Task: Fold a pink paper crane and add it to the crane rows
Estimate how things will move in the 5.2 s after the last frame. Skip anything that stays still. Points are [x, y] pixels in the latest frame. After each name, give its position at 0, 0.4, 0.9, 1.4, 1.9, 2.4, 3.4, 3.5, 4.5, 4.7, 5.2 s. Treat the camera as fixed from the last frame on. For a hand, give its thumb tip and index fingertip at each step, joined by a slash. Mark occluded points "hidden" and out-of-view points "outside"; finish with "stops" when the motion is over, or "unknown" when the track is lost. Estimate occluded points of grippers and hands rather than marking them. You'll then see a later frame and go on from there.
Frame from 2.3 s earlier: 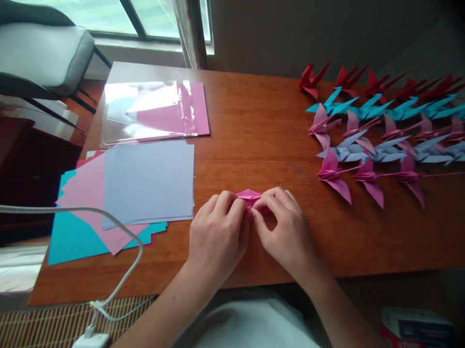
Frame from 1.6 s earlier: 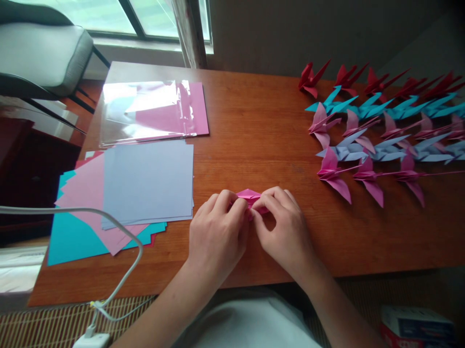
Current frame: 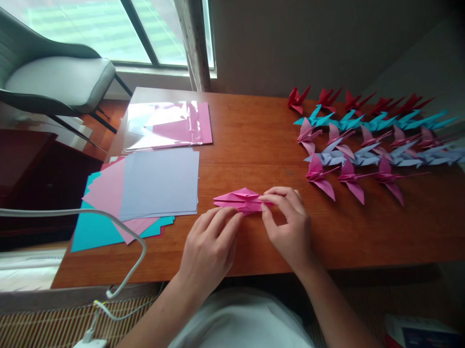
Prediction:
partly folded pink paper crane: [244, 201] [244, 196] [245, 200] [244, 201] [244, 201] [246, 204] [250, 201] [251, 199] [254, 196] stops
left hand: [231, 229]/[244, 216] [240, 231]/[249, 211] [241, 229]/[246, 209] [242, 229]/[245, 208] [252, 231]/[246, 209] [229, 220]/[244, 206] [243, 223]/[255, 207] [243, 223]/[254, 206] [249, 213]/[255, 209] [247, 209]/[253, 206] [252, 203]/[253, 205]
right hand: [268, 205]/[259, 200] [260, 213]/[251, 201] [258, 219]/[246, 209] [258, 216]/[246, 206] [260, 219]/[246, 206] [261, 214]/[249, 201] [259, 192]/[252, 190] [260, 192]/[254, 189] [265, 210]/[256, 210] [264, 206]/[258, 209] [263, 202]/[261, 205]

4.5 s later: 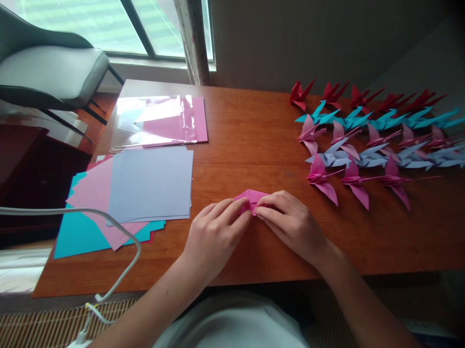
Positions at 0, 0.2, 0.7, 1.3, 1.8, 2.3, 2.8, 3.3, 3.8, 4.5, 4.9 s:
left hand: [246, 219]/[252, 214] [243, 214]/[250, 210] [249, 208]/[250, 210] [247, 208]/[249, 210] [250, 206]/[249, 208] [248, 206]/[249, 207] [248, 207]/[249, 208] [237, 209]/[249, 206] [244, 240]/[257, 221] [236, 224]/[239, 198] [240, 237]/[248, 212]

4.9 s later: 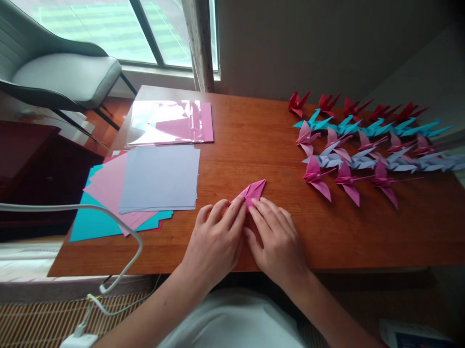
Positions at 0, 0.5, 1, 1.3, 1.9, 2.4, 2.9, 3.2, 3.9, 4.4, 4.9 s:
left hand: [241, 228]/[248, 205] [237, 220]/[246, 205] [236, 217]/[245, 207] [236, 216]/[246, 207] [238, 208]/[246, 202] [239, 208]/[245, 202] [240, 204]/[245, 203] [240, 203]/[245, 203] [240, 202]/[245, 202] [241, 203]/[245, 201] [236, 204]/[245, 200]
right hand: [249, 227]/[248, 207] [257, 216]/[247, 207] [255, 210]/[247, 204] [254, 211]/[247, 207] [251, 203]/[247, 207] stops

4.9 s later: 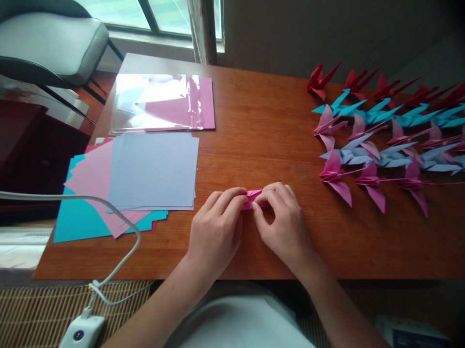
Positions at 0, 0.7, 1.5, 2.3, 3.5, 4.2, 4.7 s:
partly folded pink paper crane: [251, 198] [252, 198] [254, 199] [253, 199] [252, 202] [258, 180] [257, 180]
left hand: [241, 207]/[250, 201] [246, 205]/[251, 201] [246, 205]/[250, 200] [240, 207]/[252, 200] [233, 209]/[249, 207] [238, 200]/[240, 187] [257, 191]/[261, 197]
right hand: [258, 203]/[256, 209] [258, 203]/[256, 209] [272, 204]/[257, 202] [259, 203]/[254, 200] [266, 197]/[259, 191] [268, 191]/[271, 182] [265, 192]/[264, 182]

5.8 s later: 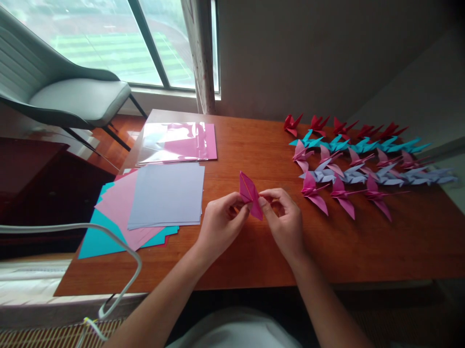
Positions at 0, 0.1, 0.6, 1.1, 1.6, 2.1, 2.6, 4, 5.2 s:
right hand: [261, 200]/[258, 198] [260, 200]/[259, 199] [260, 204]/[260, 203] [263, 204]/[260, 206] [261, 207]/[257, 207] [259, 206]/[255, 207] [255, 207]/[252, 205] [258, 207]/[251, 203] [260, 203]/[258, 199]

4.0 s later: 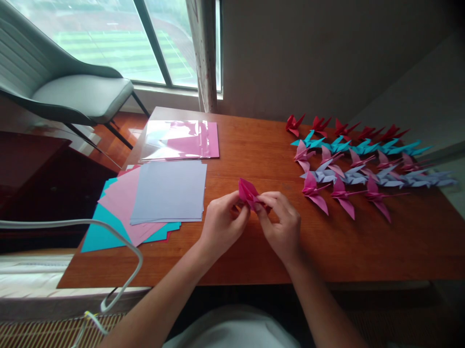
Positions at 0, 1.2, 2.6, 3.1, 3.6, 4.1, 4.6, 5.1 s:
partly folded pink paper crane: [248, 194] [260, 193] [258, 193] [257, 193] [258, 192] [256, 195] [257, 200] [266, 205]
left hand: [247, 205]/[252, 208] [253, 205]/[253, 202] [255, 206]/[256, 205] [257, 209]/[258, 206] [254, 204]/[252, 201] [254, 202]/[248, 192] [258, 205]/[255, 208] [269, 216]/[261, 225]
right hand: [259, 204]/[253, 201] [262, 201]/[260, 197] [257, 205]/[256, 198] [257, 207]/[255, 202] [258, 205]/[257, 202] [258, 205]/[255, 201] [260, 204]/[261, 208] [265, 199]/[264, 209]

